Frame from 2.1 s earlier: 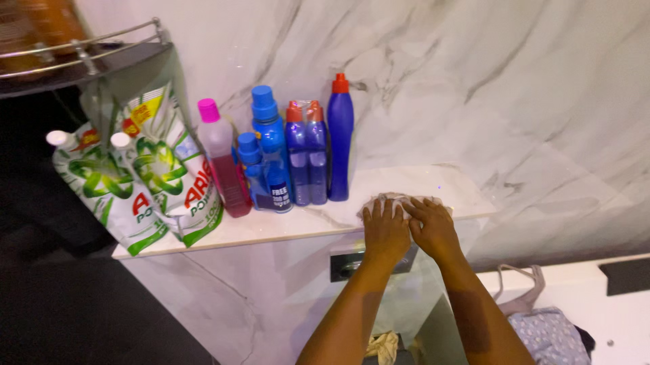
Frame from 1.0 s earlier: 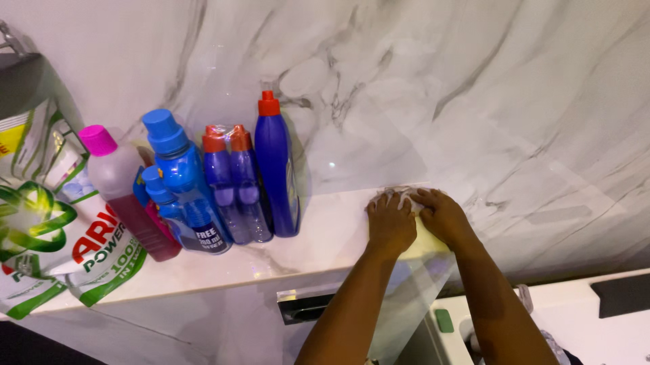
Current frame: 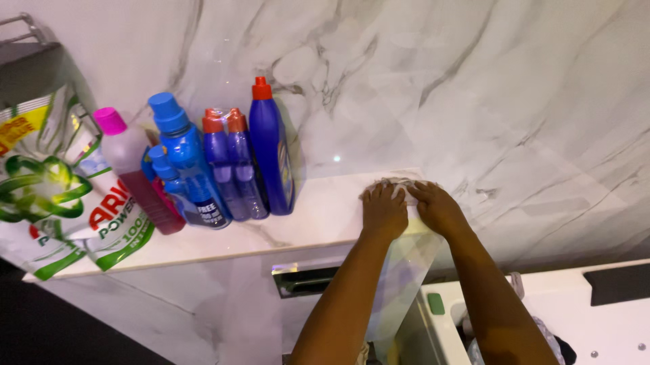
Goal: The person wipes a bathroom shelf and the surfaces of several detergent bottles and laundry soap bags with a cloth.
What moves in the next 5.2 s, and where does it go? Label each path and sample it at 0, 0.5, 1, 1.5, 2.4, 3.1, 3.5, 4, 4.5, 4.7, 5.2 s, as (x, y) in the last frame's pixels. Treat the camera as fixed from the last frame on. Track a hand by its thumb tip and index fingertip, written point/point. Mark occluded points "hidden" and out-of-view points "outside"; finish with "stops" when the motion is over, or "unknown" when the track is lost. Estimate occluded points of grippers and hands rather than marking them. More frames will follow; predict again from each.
small beige-grey cloth: (402, 190) (396, 206) (342, 210) (337, 196) (403, 174) (404, 185) (355, 202) (337, 212) (363, 208) (366, 208) (353, 193)
left hand: (404, 205)/(401, 190) (394, 217)/(393, 210) (318, 225)/(322, 206) (323, 222)/(310, 184) (336, 210)/(331, 184) (352, 198)/(327, 186) (330, 198)/(331, 181) (321, 195)/(328, 200) (338, 206)/(331, 203) (342, 200)/(337, 198) (314, 211)/(325, 198)
right hand: (422, 201)/(409, 186) (414, 220)/(406, 205) (332, 217)/(324, 209) (314, 194)/(311, 188) (407, 183)/(407, 172) (385, 206)/(406, 185) (347, 233)/(356, 204) (354, 221)/(337, 223) (399, 213)/(394, 207) (403, 209)/(396, 191) (406, 202)/(387, 186)

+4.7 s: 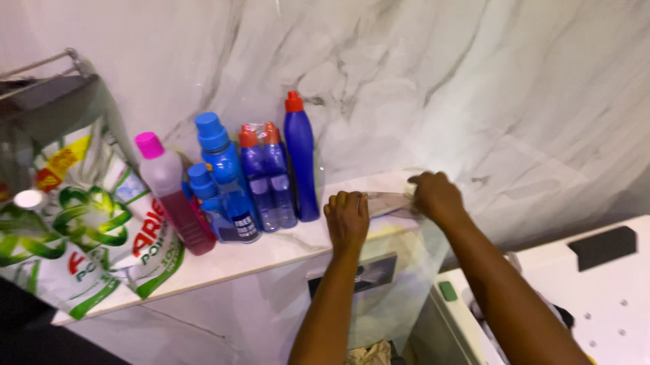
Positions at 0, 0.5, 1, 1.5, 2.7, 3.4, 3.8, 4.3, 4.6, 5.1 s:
small beige-grey cloth: (387, 204) (375, 191) (379, 205) (359, 199) (355, 202) (255, 256) (232, 260) (335, 232) (358, 212) (357, 192)
left hand: (366, 198)/(360, 198) (342, 212)/(352, 197) (379, 216)/(374, 212) (367, 217)/(354, 203) (359, 218)/(349, 201) (248, 265)/(242, 255) (236, 267)/(222, 257) (347, 248)/(337, 231) (362, 226)/(358, 213) (359, 205)/(356, 189)
right hand: (420, 200)/(410, 185) (422, 194)/(403, 181) (385, 211)/(383, 199) (363, 207)/(367, 187) (362, 220)/(357, 201) (262, 282)/(255, 252) (253, 284)/(236, 257) (367, 235)/(350, 223) (379, 224)/(370, 211) (362, 207)/(362, 196)

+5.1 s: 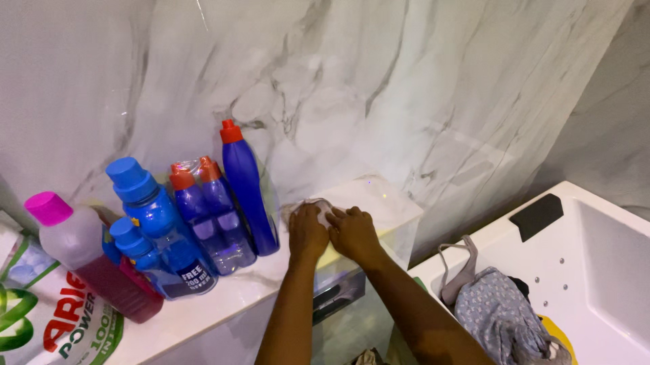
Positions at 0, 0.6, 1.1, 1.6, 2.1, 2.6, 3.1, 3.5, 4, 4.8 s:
small beige-grey cloth: (322, 211) (311, 206) (364, 185) (391, 183) (366, 190) (340, 215) (332, 208) (321, 205) (331, 219) (362, 230)
left hand: (325, 224)/(319, 208) (309, 205)/(305, 198) (323, 209)/(312, 206) (322, 210)/(313, 207) (316, 210)/(308, 205) (326, 206)/(326, 208) (321, 212)/(316, 213) (318, 218)/(303, 208) (330, 237)/(311, 224) (372, 257)/(355, 228)
right hand: (330, 227)/(328, 214) (313, 227)/(308, 210) (363, 195)/(360, 179) (387, 193)/(398, 188) (364, 211)/(366, 191) (355, 210)/(343, 204) (334, 223)/(328, 207) (326, 218)/(318, 203) (339, 238)/(331, 219) (382, 238)/(373, 220)

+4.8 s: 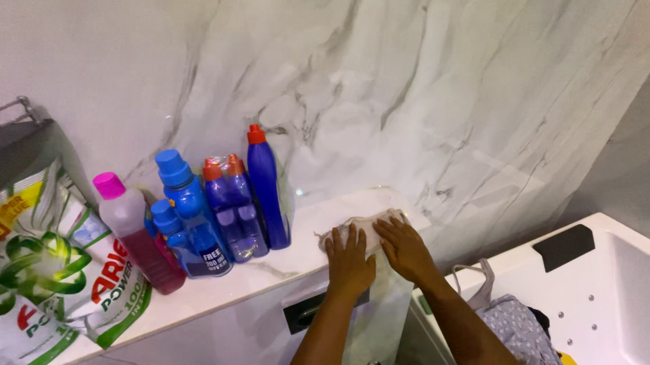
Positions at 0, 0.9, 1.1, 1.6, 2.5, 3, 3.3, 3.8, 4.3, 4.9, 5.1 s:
small beige-grey cloth: (366, 231) (373, 197) (375, 195) (382, 216) (289, 257) (200, 286) (215, 286) (318, 247) (335, 216) (330, 206) (330, 209)
left hand: (374, 258)/(360, 229) (375, 212)/(373, 199) (375, 212)/(372, 198) (381, 234)/(377, 218) (288, 274)/(282, 261) (194, 306)/(189, 290) (215, 299)/(206, 288) (322, 260)/(313, 247) (334, 227)/(331, 220) (328, 220)/(322, 206) (331, 223)/(324, 208)
right hand: (383, 240)/(376, 223) (388, 205)/(381, 192) (388, 205)/(382, 193) (390, 231)/(390, 212) (300, 292)/(296, 254) (225, 313)/(208, 280) (250, 293)/(230, 280) (347, 250)/(333, 242) (343, 224)/(343, 219) (330, 222)/(327, 205) (334, 225)/(330, 207)

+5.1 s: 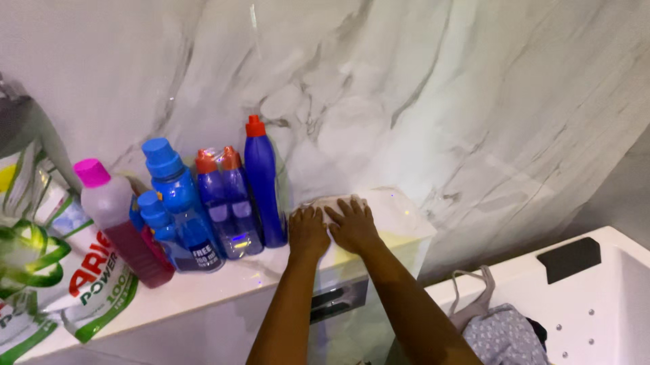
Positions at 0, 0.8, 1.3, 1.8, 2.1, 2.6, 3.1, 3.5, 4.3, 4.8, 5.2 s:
small beige-grey cloth: (327, 209) (348, 223) (358, 208) (366, 197) (368, 196) (385, 215) (349, 243) (283, 263) (180, 292) (289, 263) (331, 237)
left hand: (328, 224)/(321, 207) (352, 241)/(343, 221) (367, 225)/(359, 210) (375, 208)/(367, 198) (375, 207)/(368, 197) (390, 234)/(383, 217) (339, 272)/(343, 245) (275, 290)/(268, 259) (178, 310)/(158, 296) (288, 279)/(277, 264) (334, 250)/(323, 235)
right hand: (331, 226)/(328, 206) (361, 238)/(354, 218) (375, 211)/(369, 198) (383, 199)/(376, 189) (383, 202)/(378, 190) (401, 226)/(397, 209) (363, 259)/(358, 239) (296, 282)/(291, 258) (208, 314)/(188, 293) (323, 264)/(306, 254) (355, 246)/(342, 233)

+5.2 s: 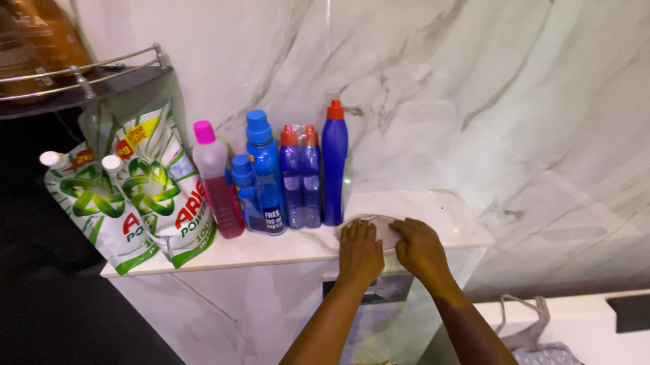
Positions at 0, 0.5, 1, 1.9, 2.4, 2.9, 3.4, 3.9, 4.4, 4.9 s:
small beige-grey cloth: (381, 230) (387, 209) (388, 203) (388, 228) (397, 235) (424, 223) (429, 206) (429, 198) (435, 206) (443, 220)
left hand: (381, 243)/(373, 227) (383, 221)/(376, 208) (383, 210)/(377, 194) (381, 239)/(377, 219) (395, 250)/(388, 226) (426, 237)/(420, 217) (436, 220)/(426, 201) (439, 213)/(428, 195) (441, 219)/(432, 201) (447, 235)/(440, 215)
right hand: (403, 243)/(392, 228) (390, 221)/(383, 207) (387, 211)/(380, 197) (390, 241)/(385, 223) (403, 245)/(398, 231) (432, 233)/(429, 221) (442, 216)/(436, 205) (446, 207)/(439, 194) (450, 217)/(442, 204) (459, 232)/(451, 218)

